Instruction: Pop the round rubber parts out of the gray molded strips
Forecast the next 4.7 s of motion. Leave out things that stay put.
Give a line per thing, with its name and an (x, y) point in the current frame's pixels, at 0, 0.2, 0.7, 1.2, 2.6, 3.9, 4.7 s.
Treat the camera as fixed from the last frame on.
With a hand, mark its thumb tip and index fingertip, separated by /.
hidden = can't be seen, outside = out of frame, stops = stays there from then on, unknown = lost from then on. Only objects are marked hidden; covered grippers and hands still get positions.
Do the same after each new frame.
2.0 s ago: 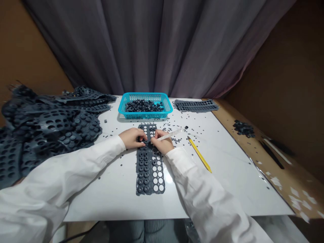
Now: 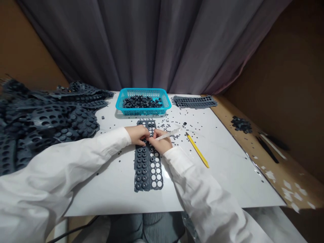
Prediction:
white pen-shaped tool: (167, 135) (166, 135) (166, 134) (167, 134) (168, 135) (152, 157) (164, 144)
left hand: (144, 145)/(144, 142) (145, 144)/(145, 141) (143, 137)/(142, 138) (145, 142)/(145, 141) (138, 130)/(139, 129) (141, 138)/(141, 135) (137, 133)/(137, 132)
right hand: (149, 138)/(156, 140) (149, 138)/(155, 140) (151, 137)/(156, 139) (151, 136)/(155, 138) (151, 137)/(155, 139) (144, 140)/(148, 141) (152, 131)/(160, 130)

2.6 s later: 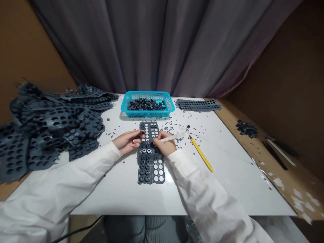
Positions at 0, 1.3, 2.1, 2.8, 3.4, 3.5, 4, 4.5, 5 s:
white pen-shaped tool: (171, 138) (156, 159) (168, 146) (168, 141) (180, 136) (175, 138) (177, 141) (169, 140) (168, 140)
handful of round rubber parts: (140, 136) (137, 141) (141, 135) (143, 110) hidden hidden hidden hidden hidden
left hand: (142, 132)/(144, 131) (145, 140)/(145, 136) (141, 135)/(142, 134) (147, 105)/(148, 106) (155, 120)/(155, 118) (151, 137)/(151, 135) (148, 182)/(148, 184) (145, 151)/(146, 148) (146, 149)/(149, 146)
right hand: (155, 139)/(159, 141) (148, 142)/(152, 143) (156, 133)/(164, 132) (162, 131)/(168, 131) (170, 126)/(163, 124) (164, 130)/(157, 132) (165, 132)/(160, 135) (158, 137)/(158, 146) (157, 138)/(157, 147)

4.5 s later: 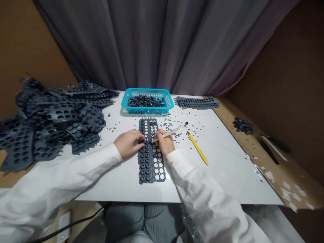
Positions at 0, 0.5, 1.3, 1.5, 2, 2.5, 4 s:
handful of round rubber parts: hidden hidden hidden hidden (141, 133) hidden (138, 141)
left hand: (144, 145)/(145, 143) (145, 144)/(148, 141) (146, 140)/(146, 141) (143, 130)/(142, 129) (141, 132)/(144, 130) (146, 144)/(148, 143) (141, 138)/(144, 138)
right hand: (156, 132)/(156, 140) (155, 133)/(156, 141) (157, 133)/(157, 142) (157, 133)/(156, 141) (153, 137)/(157, 139) (155, 142)/(158, 142) (154, 147)/(158, 148)

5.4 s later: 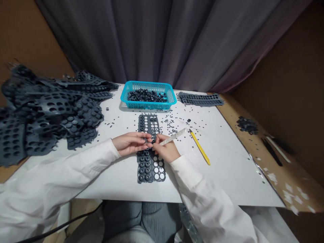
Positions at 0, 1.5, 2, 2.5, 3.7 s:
handful of round rubber parts: (146, 140) hidden (135, 135) (137, 139) hidden
left hand: (144, 142)/(150, 137) (147, 147)/(148, 147) (142, 128)/(143, 132) (137, 130)/(141, 134) (147, 147)/(146, 147)

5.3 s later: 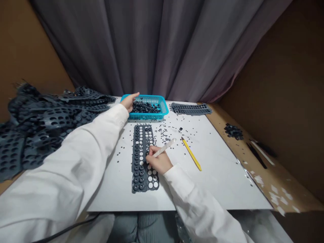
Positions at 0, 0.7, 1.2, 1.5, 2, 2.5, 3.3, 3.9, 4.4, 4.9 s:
white pen-shaped tool: (163, 149) (165, 150) (164, 153) (165, 154) (166, 156) (170, 156) (169, 159) (167, 161) stops
left hand: (141, 94)/(141, 95) (139, 169)/(145, 166) (140, 169)/(143, 170) (141, 167)/(142, 170) (141, 158)/(140, 156) (140, 156)/(143, 155) (136, 162)/(141, 156) (141, 176)/(144, 175) (144, 173)/(144, 176) (140, 157)/(138, 155)
right hand: (148, 158)/(153, 159) (149, 161)/(153, 162) (148, 163)/(153, 164) (148, 164)/(153, 165) (149, 164)/(154, 165) (150, 164)/(155, 165) (151, 167)/(156, 168) (149, 169)/(155, 171) stops

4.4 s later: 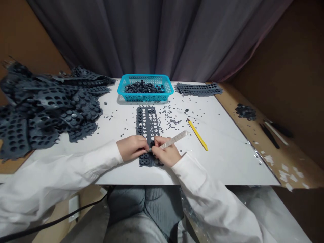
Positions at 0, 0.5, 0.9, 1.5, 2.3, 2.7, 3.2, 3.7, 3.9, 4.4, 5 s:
white pen-shaped tool: (172, 141) (173, 141) (179, 148) (206, 126) (264, 104) (205, 129) (176, 147) (174, 148) (175, 149) (175, 152) (175, 153)
left hand: (148, 152)/(148, 154) (143, 136)/(142, 135) (143, 138)/(145, 137) (144, 134)/(146, 139) (139, 129)/(143, 131) (145, 149)/(150, 151) (145, 160)/(149, 159) (147, 160)/(149, 161) (149, 156)/(149, 160) (147, 150)/(147, 151) (147, 147)/(146, 146)
right hand: (154, 148)/(159, 150) (154, 148)/(160, 150) (158, 138)/(157, 139) (201, 112)/(210, 113) (265, 94)/(273, 98) (182, 126)/(177, 130) (159, 150)/(158, 157) (155, 150)/(157, 160) stops

